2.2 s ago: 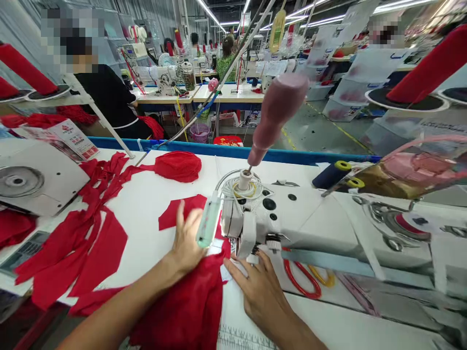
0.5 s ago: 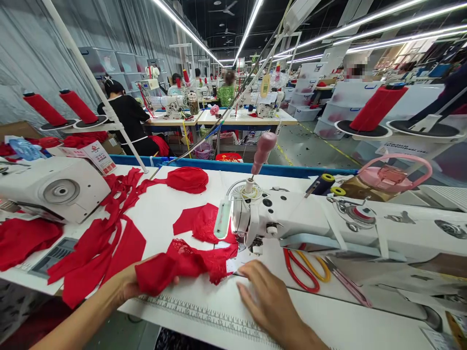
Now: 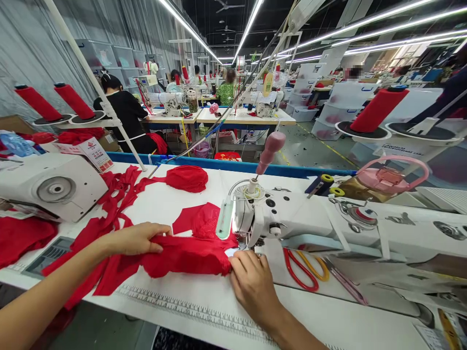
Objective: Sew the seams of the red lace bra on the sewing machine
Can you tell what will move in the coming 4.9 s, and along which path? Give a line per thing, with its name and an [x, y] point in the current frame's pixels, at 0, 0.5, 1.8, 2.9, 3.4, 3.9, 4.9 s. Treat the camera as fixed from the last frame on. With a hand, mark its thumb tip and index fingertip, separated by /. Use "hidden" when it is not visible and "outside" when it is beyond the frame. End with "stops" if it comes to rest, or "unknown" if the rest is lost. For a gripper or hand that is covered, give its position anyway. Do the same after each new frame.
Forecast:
red lace bra: [198, 251] [193, 245] [196, 250] [195, 259] [193, 258] [181, 275] [180, 271]
left hand: [160, 248]/[169, 241] [214, 268]/[222, 272] [238, 307]/[231, 265] [236, 303]/[231, 265] [242, 293]/[233, 258] [239, 305]/[229, 257] [241, 300]/[236, 258]
right hand: [238, 265]/[230, 266] [245, 281]/[242, 281] [248, 268]/[239, 271] [247, 254]/[241, 262] [246, 255]/[239, 260] [251, 262]/[237, 257] [258, 263]/[242, 262]

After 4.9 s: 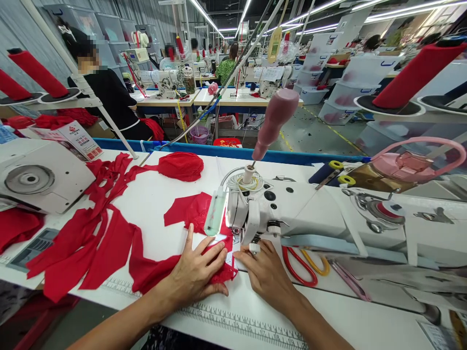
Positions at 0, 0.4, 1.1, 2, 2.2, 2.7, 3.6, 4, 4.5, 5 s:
left hand: [233, 296]/[230, 252] [231, 265]/[226, 257] [228, 248]/[226, 251] [225, 249]/[228, 253] [224, 249]/[229, 251] [224, 249]/[230, 251] [213, 266]/[220, 256] [219, 270]/[224, 255] [227, 265]/[230, 252] [229, 268]/[229, 252]

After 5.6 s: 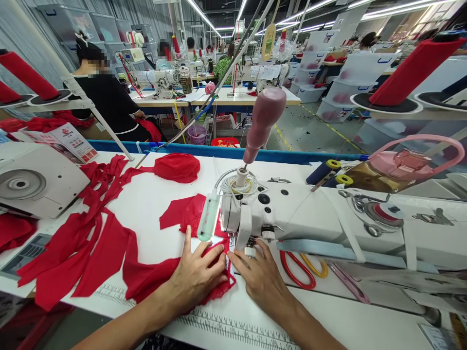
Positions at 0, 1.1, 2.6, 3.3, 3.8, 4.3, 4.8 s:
red lace bra: [167, 269] [192, 270] [214, 257] [194, 266] [194, 267] [194, 267] [214, 269]
left hand: [226, 272]/[226, 256] [211, 214]/[204, 217] [216, 279]/[203, 279] unknown

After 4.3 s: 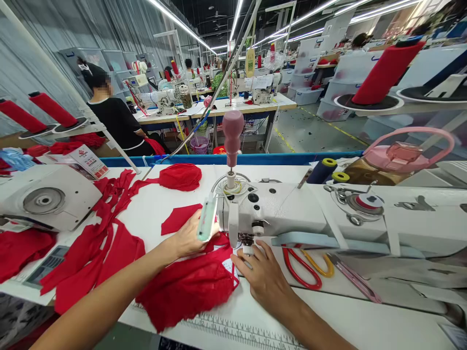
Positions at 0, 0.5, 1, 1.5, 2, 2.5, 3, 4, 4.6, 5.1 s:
red lace bra: [198, 270] [218, 273] [222, 246] [222, 247] [222, 247] [222, 246] [221, 247] [221, 244] [221, 245] [219, 274]
left hand: [216, 233]/[210, 238] [216, 254]/[222, 262] [219, 254]/[225, 256] [219, 254]/[226, 256] [217, 256]/[229, 254] stops
right hand: [257, 268]/[233, 259] [255, 269]/[235, 262] [257, 271]/[234, 261] [257, 271]/[236, 262] [257, 270]/[238, 263] [256, 268]/[238, 264] [256, 267]/[238, 263] [261, 264]/[243, 263] [254, 263]/[238, 264] [250, 261]/[231, 254]

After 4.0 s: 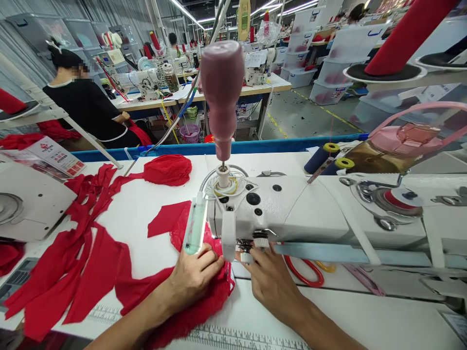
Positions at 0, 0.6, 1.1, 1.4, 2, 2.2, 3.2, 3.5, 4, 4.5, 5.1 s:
red lace bra: [215, 246] [215, 246] [213, 281] [214, 278] [212, 288] [210, 290] [204, 283] [204, 280] [167, 259] [166, 251] [169, 256]
left hand: [215, 263]/[225, 258] [215, 262]/[226, 257] [213, 262]/[225, 258] [212, 261]/[224, 258] [213, 266]/[224, 262] [215, 269]/[225, 264] [214, 256]/[222, 253] [213, 252]/[220, 250] [215, 256]/[222, 255] [213, 251]/[220, 246] [213, 250]/[222, 252]
right hand: [260, 266]/[240, 265] [252, 264]/[235, 266] [247, 262]/[226, 256] [249, 263]/[225, 254] [245, 263]/[224, 258] [245, 264]/[224, 260] [256, 265]/[226, 247] [256, 262]/[227, 246] [253, 259]/[228, 244] [252, 259]/[227, 245] [251, 276]/[223, 262]

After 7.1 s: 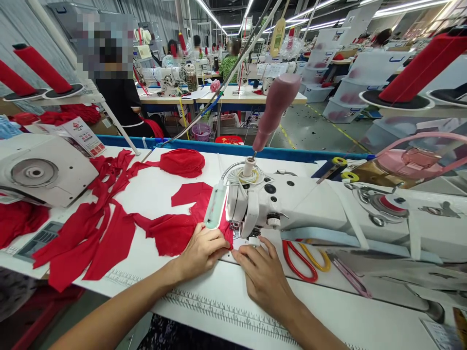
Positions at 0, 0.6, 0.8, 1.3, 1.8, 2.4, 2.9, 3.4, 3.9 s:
left hand: [226, 246]/[228, 248] [225, 244]/[227, 248] [225, 245]/[227, 250] [227, 243]/[227, 246] [225, 244]/[227, 250] [223, 251]/[227, 252] [217, 251]/[224, 249] [218, 250]/[225, 250] [213, 249]/[226, 247]
right hand: [250, 264]/[231, 253] [252, 263]/[233, 249] [252, 262]/[232, 249] [252, 261]/[233, 249] [252, 260]/[233, 249] [255, 255]/[229, 243] [249, 252]/[231, 248] stops

